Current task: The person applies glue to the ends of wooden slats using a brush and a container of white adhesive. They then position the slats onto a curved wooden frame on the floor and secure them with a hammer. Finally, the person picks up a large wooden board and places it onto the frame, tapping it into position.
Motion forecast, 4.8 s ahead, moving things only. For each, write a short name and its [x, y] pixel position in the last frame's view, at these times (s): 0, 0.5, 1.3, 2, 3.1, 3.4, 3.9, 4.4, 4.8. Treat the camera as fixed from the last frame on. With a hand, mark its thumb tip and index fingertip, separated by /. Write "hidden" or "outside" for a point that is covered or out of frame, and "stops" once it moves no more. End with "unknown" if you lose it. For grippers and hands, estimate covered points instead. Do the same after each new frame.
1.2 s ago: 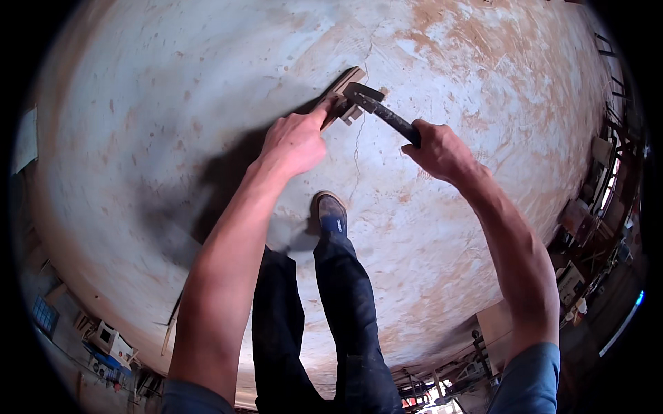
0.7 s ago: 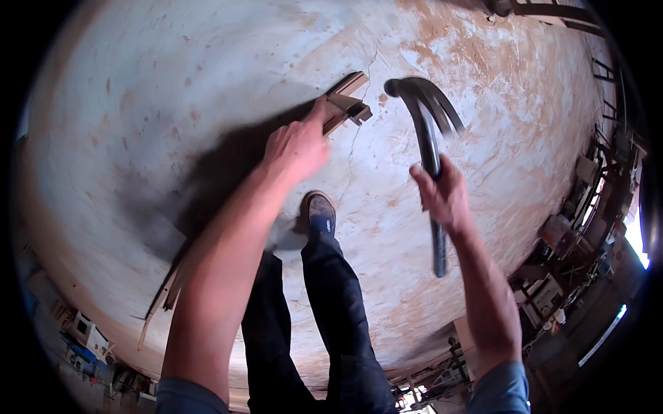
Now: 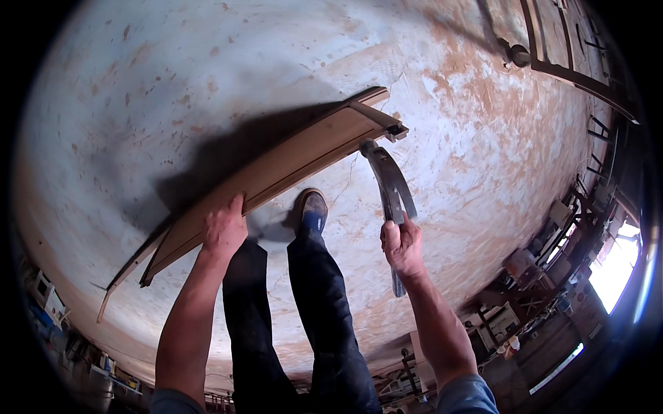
claw hammer with dark handle: [394, 205] [386, 205] [256, 233] [122, 242] [153, 265] [178, 267] [178, 278] stops
left hand: [236, 214]/[239, 197] [238, 213]/[240, 202] [198, 237]/[195, 236] [191, 240]/[192, 237] [181, 245]/[181, 238] [212, 222]/[208, 226] [215, 225]/[207, 224] [210, 228]/[200, 223] [213, 229]/[201, 223]
right hand: [385, 222]/[385, 223] [376, 222]/[380, 228] [262, 258]/[269, 246] [129, 256]/[128, 246] [154, 275]/[153, 259] [178, 277]/[180, 254] [179, 291]/[181, 269] stops

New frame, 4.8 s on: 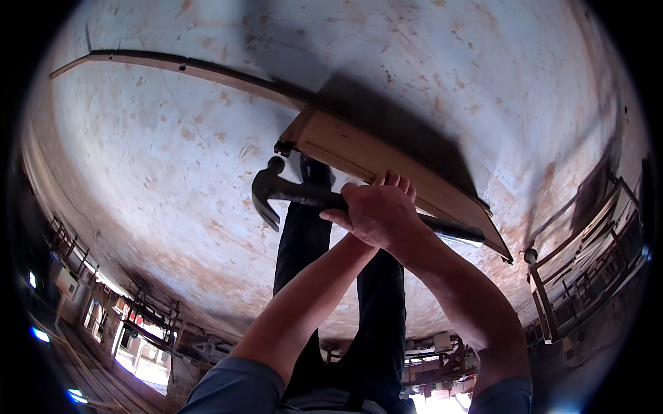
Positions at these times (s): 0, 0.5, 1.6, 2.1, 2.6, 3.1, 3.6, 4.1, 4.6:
claw hammer with dark handle: [337, 202] [370, 244] [432, 328] [398, 374] [400, 363] [458, 378] [511, 386] [550, 330] [561, 310]
left hand: [404, 198]/[401, 182] [399, 195]/[400, 183] [290, 278]/[287, 258] [288, 325]/[281, 307] [263, 314]/[260, 308] [468, 359]/[475, 346] [510, 383]/[517, 377] [549, 330]/[553, 324] [559, 313]/[567, 309]
right hand: [333, 217]/[362, 200] [369, 265]/[389, 248] [422, 345]/[428, 341] [392, 373]/[391, 377] [395, 365]/[389, 367] [458, 380]/[451, 379] [518, 387]/[519, 382] [482, 373]/[480, 367] [448, 365]/[444, 360]

